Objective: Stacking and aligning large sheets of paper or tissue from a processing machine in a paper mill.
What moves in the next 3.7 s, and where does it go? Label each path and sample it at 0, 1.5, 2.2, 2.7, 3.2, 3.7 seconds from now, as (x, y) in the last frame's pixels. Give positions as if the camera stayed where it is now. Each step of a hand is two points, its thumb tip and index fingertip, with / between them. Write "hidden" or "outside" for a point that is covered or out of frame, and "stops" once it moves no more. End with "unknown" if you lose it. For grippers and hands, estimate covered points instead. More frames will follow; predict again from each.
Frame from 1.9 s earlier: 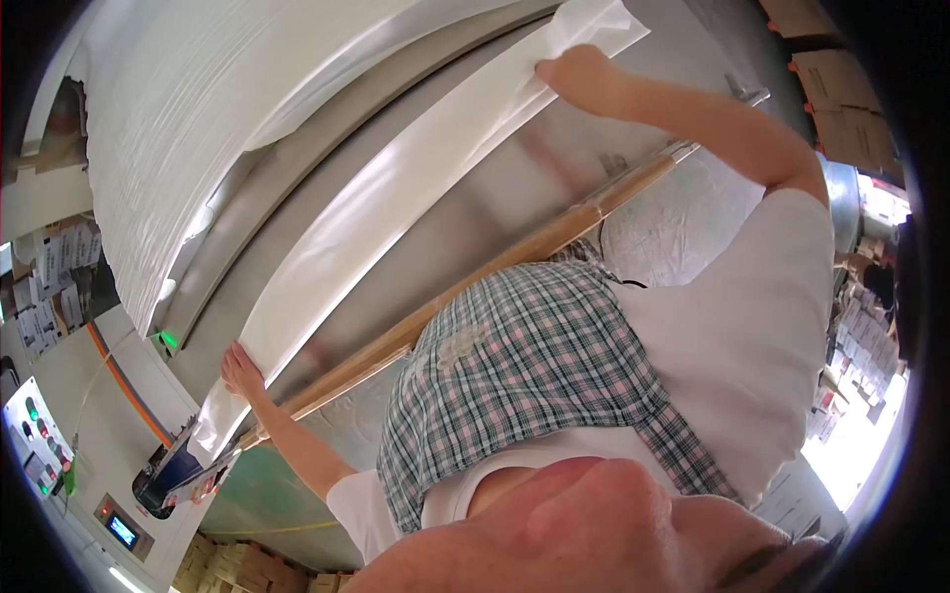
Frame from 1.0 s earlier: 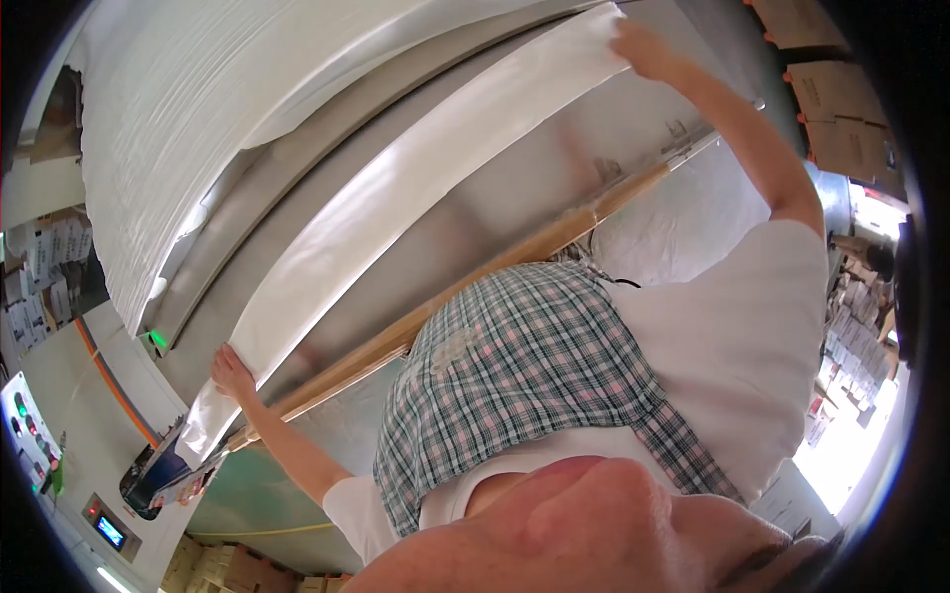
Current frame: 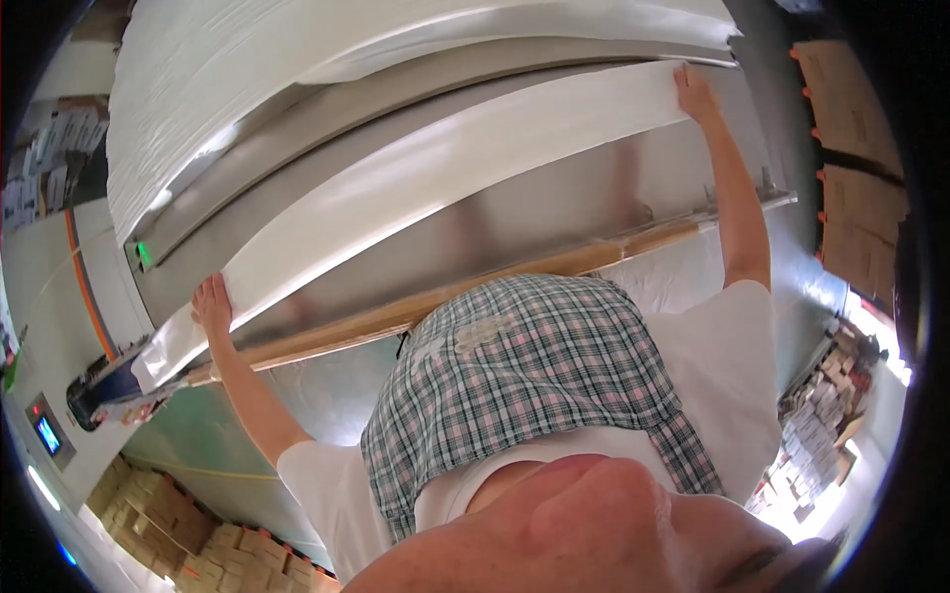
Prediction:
long white tissue stack: (408, 178) (194, 325) (132, 366) (132, 366) (132, 366) hidden
long white tissue stack: hidden hidden hidden hidden (183, 155) (243, 105)
left hand: (220, 271)/(213, 269) (237, 328)/(222, 312) (117, 196)/(124, 187) (125, 199)/(132, 196) (184, 191)/(160, 157) (184, 191)/(160, 157)
right hand: (684, 77)/(686, 69) (252, 251)/(262, 253) (288, 129)/(291, 152) (295, 149)/(303, 172) (182, 165)/(193, 161) (219, 100)/(245, 87)

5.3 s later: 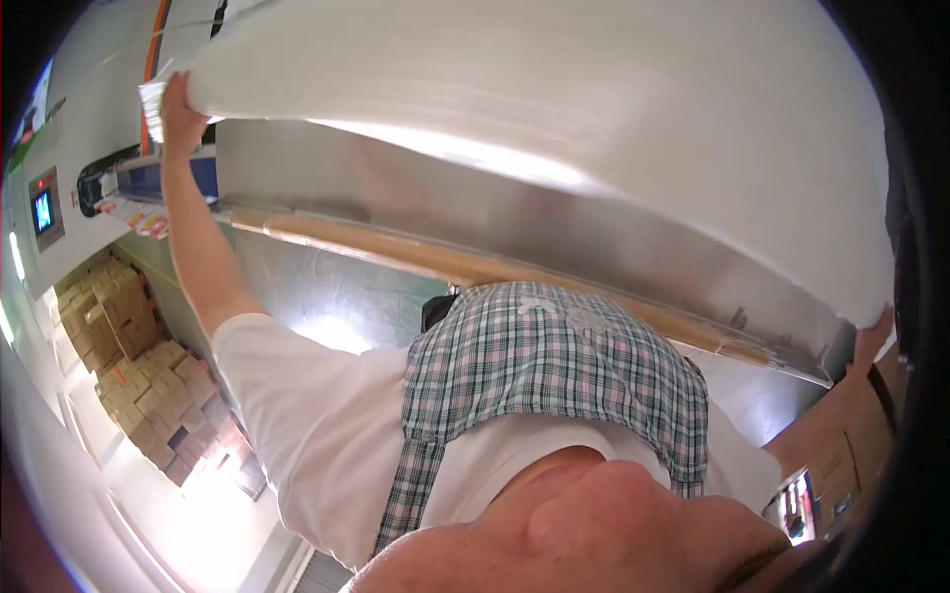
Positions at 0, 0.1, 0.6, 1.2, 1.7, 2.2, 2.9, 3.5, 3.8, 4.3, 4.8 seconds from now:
long white tissue stack: (542, 111) (534, 162) (520, 212) (516, 134) (470, 130) (368, 113) (354, 119) (363, 109) (488, 118) (491, 135) (517, 186)
left hand: (210, 97)/(190, 72) (228, 134)/(209, 108) (242, 198)/(240, 157) (263, 101)/(266, 80) (281, 150)/(296, 140) (220, 122)/(219, 116) (295, 157)/(296, 143) (218, 92)/(216, 82) (274, 100)/(278, 91) (203, 156)/(203, 146) (639, 207)/(636, 171)
right hand: (875, 308)/(888, 300) (848, 313)/(860, 302) (809, 320)/(817, 295) (838, 244)/(836, 230) (423, 106)/(431, 91) (404, 123)/(380, 122) (320, 104)/(304, 95) (325, 119)/(307, 116) (376, 132)/(355, 117) (767, 200)/(764, 185) (738, 218)/(745, 205)

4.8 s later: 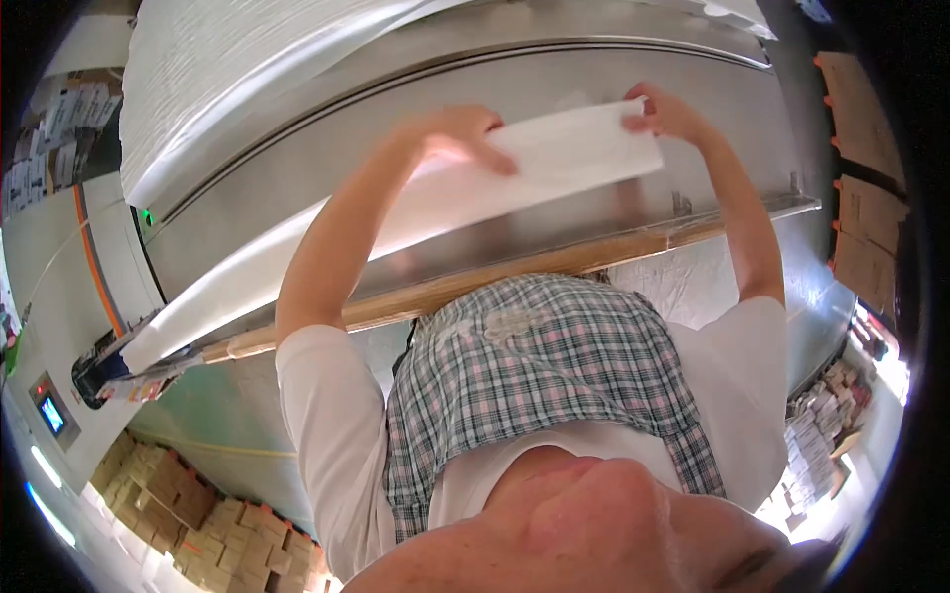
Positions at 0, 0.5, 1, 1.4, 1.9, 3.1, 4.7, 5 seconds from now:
long white tissue stack: (398, 212) (322, 291) (199, 327) (150, 343) (150, 343) (150, 343) hidden hidden
long white tissue stack: hidden hidden hidden hidden hidden (245, 97) (439, 11) (449, 27)
left hand: (510, 167)/(498, 139) (383, 272)/(386, 219) (302, 286)/(311, 248) (140, 180)/(141, 178) (118, 172)/(125, 155) (160, 134)/(162, 137) (179, 183)/(159, 143) (165, 175)/(151, 149)
right hand: (625, 120)/(630, 105) (490, 233)/(451, 200) (331, 243)/(342, 238) (388, 65)/(384, 90) (381, 70)/(377, 95) (364, 102)/(369, 125) (716, 28)/outside (738, 39)/(734, 8)

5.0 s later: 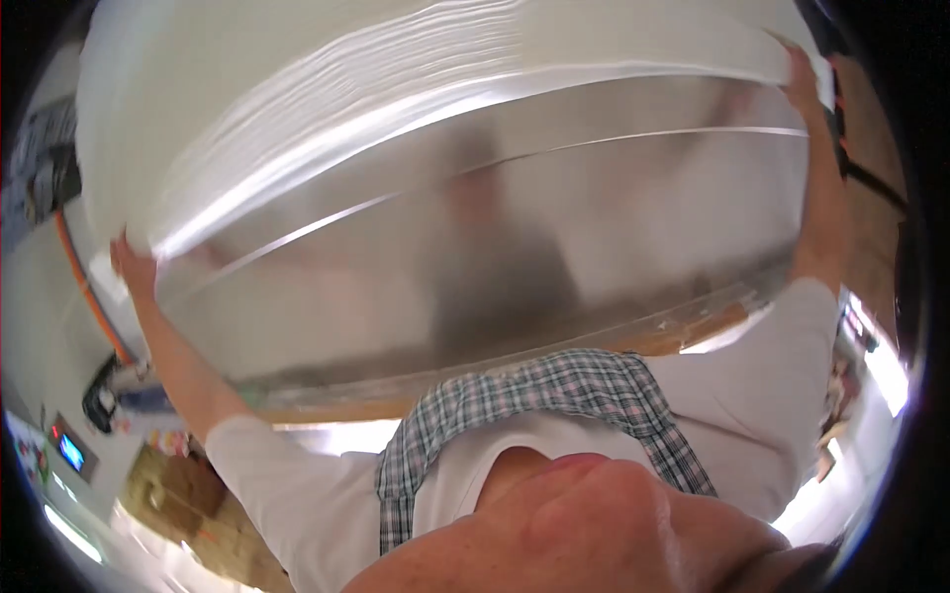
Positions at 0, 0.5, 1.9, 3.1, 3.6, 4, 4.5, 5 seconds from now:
long white tissue stack: (430, 77) (403, 136) (417, 249) (244, 398) (356, 343) (407, 327) (539, 286) (454, 176)
left hand: (133, 269)/(110, 248) (118, 355)/(92, 348) (295, 406)/(284, 375) (166, 388)/(153, 397) (201, 325)/(203, 323) (201, 365)/(195, 356) (214, 348)/(204, 342) (214, 352)/(205, 346)

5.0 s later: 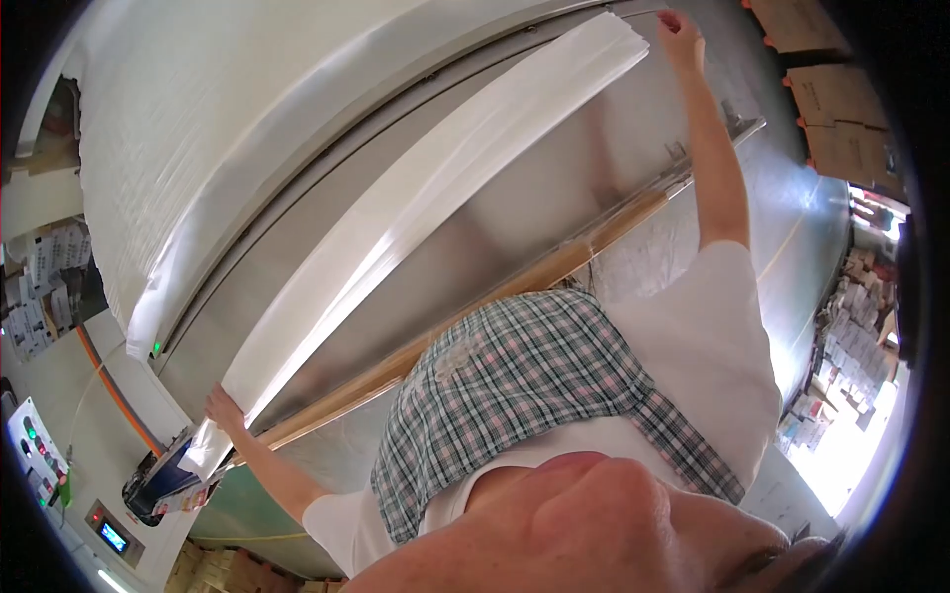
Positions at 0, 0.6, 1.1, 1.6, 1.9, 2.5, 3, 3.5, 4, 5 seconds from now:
long white tissue stack: (393, 208) (375, 230) (381, 226) (378, 231) (342, 263) (235, 444) (162, 489) (223, 496) hidden hidden
left hand: (219, 386)/(213, 385) (219, 386)/(214, 387) (220, 386)/(217, 385) (223, 386)/(214, 383) (227, 366)/(225, 365) (252, 388)/(223, 377) (267, 422)/(235, 396) (393, 396)/(400, 385) (558, 254)/(557, 253) (517, 263)/(524, 260)
right hand: (649, 24)/(650, 15) (606, 79)/(586, 67) (544, 105)/(529, 101) (638, 41)/(625, 31) (608, 31)/(598, 20) (405, 236)/(404, 218) (244, 391)/(238, 368) (499, 303)/(492, 295) (557, 157)/(561, 144) (514, 144)/(511, 130)

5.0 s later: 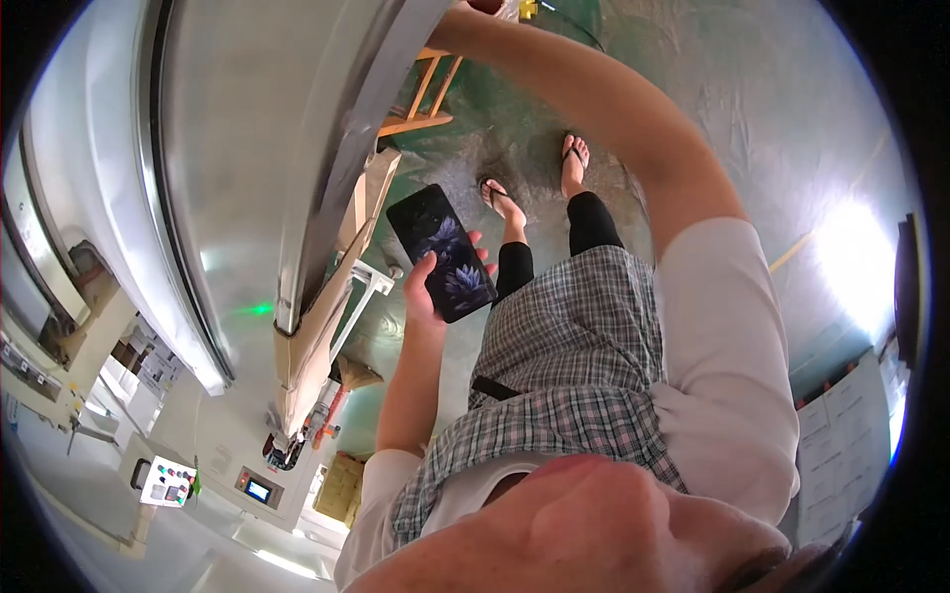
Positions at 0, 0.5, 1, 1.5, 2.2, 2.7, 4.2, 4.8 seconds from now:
black phone with flower case: (441, 254) (433, 266) (446, 263) (448, 284) (450, 274) (455, 272) (506, 225) (457, 118)
left hand: (422, 258)/(455, 232) (422, 267)/(452, 240) (433, 266)/(464, 240) (436, 290)/(463, 262) (439, 276)/(467, 251) (447, 273)/(478, 253) (502, 222)/(524, 205) (400, 109)/(465, 76)
right hand: (401, 50)/(386, 34) (338, 107)/(328, 90) (389, 59)/(375, 50) (388, 63)/(372, 51) (419, 42)/(402, 20) (473, 1)/(459, 20) (449, 32)/(460, 20) (534, 80)/(531, 79)

